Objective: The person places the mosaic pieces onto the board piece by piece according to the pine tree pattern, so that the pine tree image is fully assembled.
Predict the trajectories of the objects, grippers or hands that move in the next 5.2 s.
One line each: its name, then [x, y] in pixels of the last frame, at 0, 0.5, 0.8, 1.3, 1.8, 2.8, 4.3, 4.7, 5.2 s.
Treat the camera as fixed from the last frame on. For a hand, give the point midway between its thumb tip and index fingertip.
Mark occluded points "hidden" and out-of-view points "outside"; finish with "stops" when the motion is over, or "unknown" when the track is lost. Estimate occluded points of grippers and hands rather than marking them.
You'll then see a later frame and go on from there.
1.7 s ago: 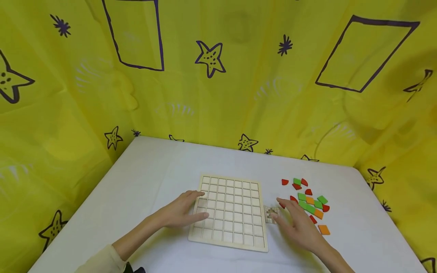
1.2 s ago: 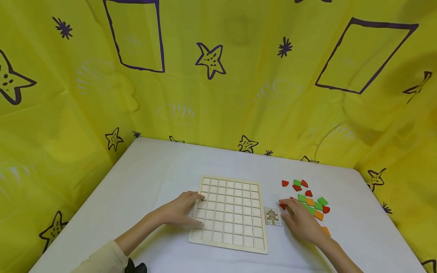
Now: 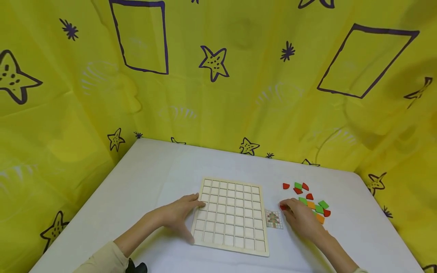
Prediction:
red triangle tile: [283, 207] [269, 201] [256, 196] [236, 189] [231, 187] stops
left hand: [202, 224] [203, 222] [204, 215] stops
right hand: [284, 210] [270, 203] [257, 199] [238, 192] [233, 190] [242, 193] [296, 202] [305, 203] [306, 203]

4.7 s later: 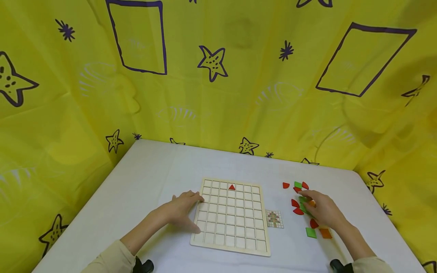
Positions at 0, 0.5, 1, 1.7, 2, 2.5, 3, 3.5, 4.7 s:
green square tile: [302, 199] [303, 199] [298, 197] [253, 194] [238, 195] [232, 194] stops
right hand: [305, 201] [306, 202] [300, 201] [256, 197] [242, 197] [235, 195] [240, 197] [263, 200] [294, 206]

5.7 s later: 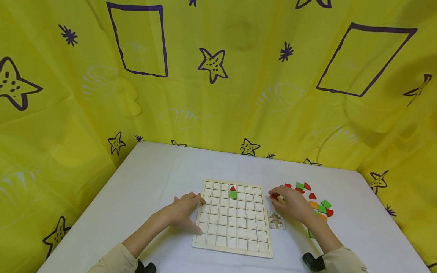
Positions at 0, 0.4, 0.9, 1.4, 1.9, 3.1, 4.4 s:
red quarter-circle tile: [274, 196] [260, 193] [244, 194] [241, 195] stops
red quarter-circle tile: [313, 196] [313, 196] [313, 196] [313, 196] [313, 196] [312, 195] [301, 194]
right hand: [274, 199] [259, 196] [244, 199] [241, 199] [257, 200] [311, 201] [304, 199]

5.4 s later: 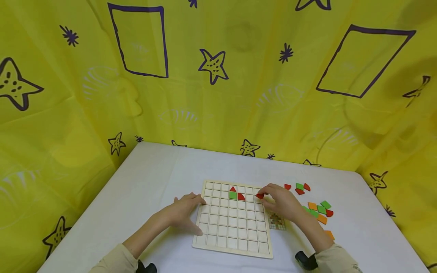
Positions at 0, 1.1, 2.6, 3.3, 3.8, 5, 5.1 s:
red quarter-circle tile: [260, 196] [225, 195] stops
orange square tile: [313, 206] [313, 206] [313, 206] [313, 206] [313, 205] [294, 203] [289, 203]
right hand: [263, 200] [229, 198] [264, 206] [301, 210] [315, 210] [296, 208] [291, 207]

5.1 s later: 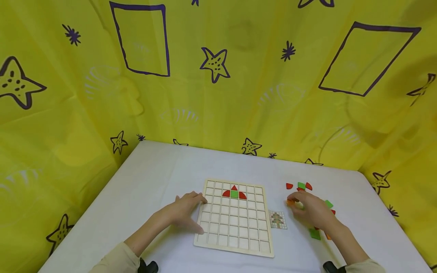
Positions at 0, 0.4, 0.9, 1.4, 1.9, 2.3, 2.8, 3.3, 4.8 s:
orange square tile: [290, 202] [271, 201] [249, 202] [234, 201] stops
green square tile: [307, 209] [307, 209] [307, 209] [307, 209] [307, 209] [307, 209] [307, 209] [307, 209] [297, 207]
right hand: [293, 206] [274, 204] [251, 204] [237, 206] [237, 208] [252, 206] [278, 206] [301, 212] [299, 211]

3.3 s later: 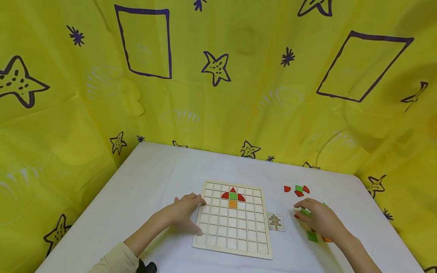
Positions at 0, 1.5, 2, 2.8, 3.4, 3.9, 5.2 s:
green square tile: [305, 212] [294, 209] [274, 208] [248, 206] [240, 204] stops
right hand: [298, 214] [296, 214] [277, 212] [251, 209] [244, 210] [245, 210] [304, 218]

